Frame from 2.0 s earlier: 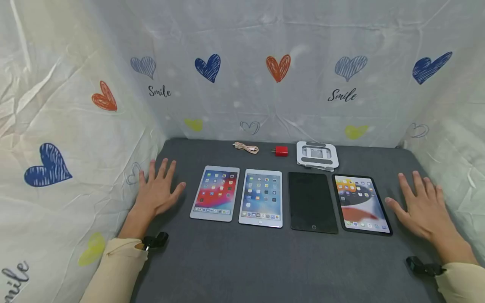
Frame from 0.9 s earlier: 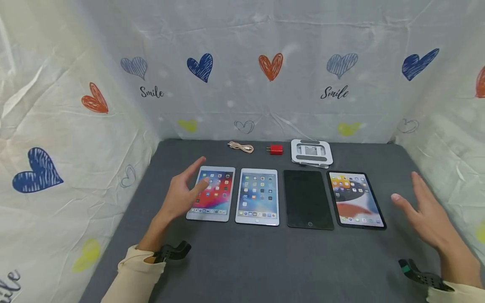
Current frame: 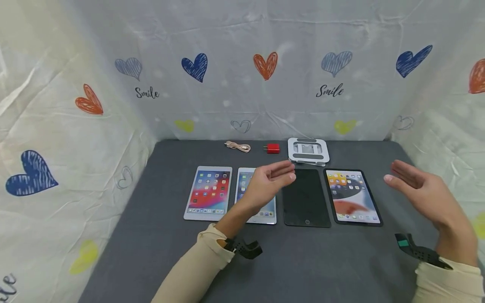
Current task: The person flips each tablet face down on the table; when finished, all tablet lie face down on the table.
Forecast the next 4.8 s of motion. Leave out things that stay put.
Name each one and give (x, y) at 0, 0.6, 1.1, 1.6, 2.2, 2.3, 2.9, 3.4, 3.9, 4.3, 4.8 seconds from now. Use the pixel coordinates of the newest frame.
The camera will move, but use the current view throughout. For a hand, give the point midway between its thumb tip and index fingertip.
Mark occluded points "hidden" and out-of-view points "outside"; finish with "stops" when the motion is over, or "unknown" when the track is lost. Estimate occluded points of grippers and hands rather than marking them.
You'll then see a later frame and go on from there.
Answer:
gray tablet with thin black bezel: (353, 197) (353, 197) (353, 197) (353, 197) (368, 196) (373, 196) (376, 192) (370, 189) (360, 188) (350, 186) (339, 191)
left hand: (291, 170) (319, 179) (330, 190) (331, 190) (343, 193) (346, 193) (352, 170) (358, 161) (354, 158) (340, 160) (322, 164)
right hand: (389, 168) (381, 174) (378, 187) (377, 191) (390, 185) (396, 183) (397, 171) (386, 166) (367, 163) (356, 164) (356, 180)

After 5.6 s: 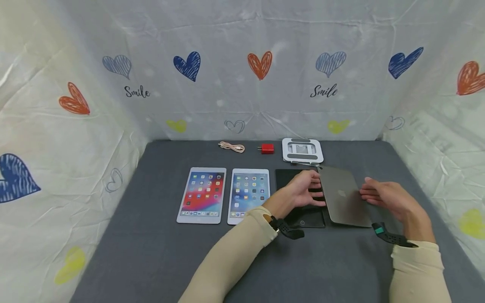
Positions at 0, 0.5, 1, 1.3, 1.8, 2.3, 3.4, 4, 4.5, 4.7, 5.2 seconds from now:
black tablet with dark gray back: (300, 198) (300, 198) (300, 198) (300, 198) (300, 198) (300, 198) (308, 200) (326, 196) (323, 194) (321, 193) (316, 192)
left hand: (321, 177) (325, 181) (312, 179) (299, 182) (277, 180) (276, 185) (282, 187) (292, 178) (312, 169) (317, 168) (314, 166)
right hand: (363, 182) (369, 183) (361, 179) (347, 181) (325, 184) (318, 187) (325, 185) (344, 182) (337, 175) (333, 173) (323, 171)

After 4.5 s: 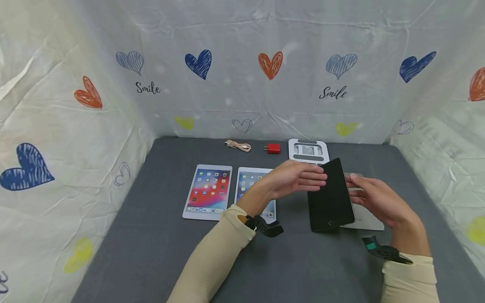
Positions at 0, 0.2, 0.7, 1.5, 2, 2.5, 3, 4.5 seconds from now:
black tablet with dark gray back: (330, 195) (328, 194) (323, 193) (311, 190) (300, 192) (294, 197) (301, 199) (308, 200)
left hand: (319, 170) (324, 169) (321, 167) (301, 166) (283, 167) (274, 178) (279, 180) (240, 172)
right hand: (344, 177) (340, 175) (331, 173) (313, 171) (315, 180) (315, 188) (318, 187) (301, 178)

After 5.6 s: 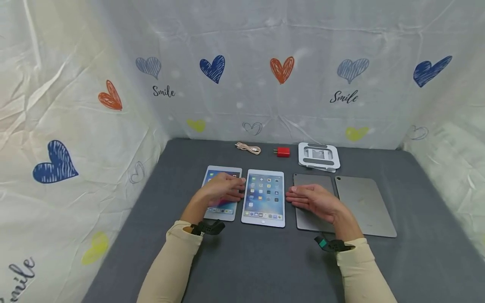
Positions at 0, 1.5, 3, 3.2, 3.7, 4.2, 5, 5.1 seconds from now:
white and gold tablet, blue wallpaper: (264, 198) (284, 197) (278, 187) (271, 187) (264, 188) (263, 193) (268, 196) (268, 196)
left hand: (243, 183) (262, 188) (273, 166) (266, 165) (251, 167) (246, 177) (250, 183) (251, 184)
right hand: (288, 190) (303, 184) (284, 164) (278, 168) (284, 182) (286, 185) stops

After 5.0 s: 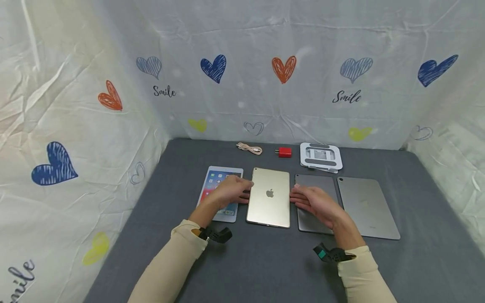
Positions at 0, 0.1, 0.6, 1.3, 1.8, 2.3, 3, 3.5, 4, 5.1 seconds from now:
white and gold tablet, red wallpaper: (220, 194) (220, 194) (220, 194) (220, 194) (220, 194) (219, 195) (220, 195) (233, 194) (249, 194) (241, 189)
left hand: (252, 184) (252, 185) (244, 183) (202, 176) (193, 180) (196, 181) (200, 182) (214, 183) (223, 176) (235, 164)
right hand: (291, 188) (291, 189) (290, 186) (261, 183) (245, 185) (240, 185) (242, 183) (252, 180) (265, 179) (246, 167)

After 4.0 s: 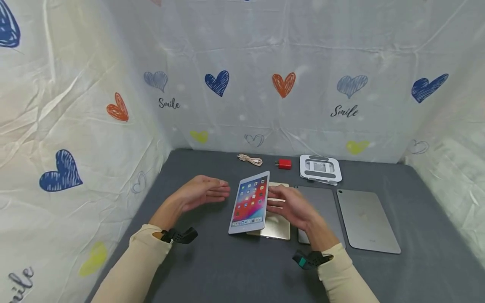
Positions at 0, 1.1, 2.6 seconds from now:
white and gold tablet, red wallpaper: (249, 203) (242, 197) (219, 201)
left hand: (224, 185) (236, 173) (202, 184)
right hand: (265, 189) (247, 176) (242, 195)

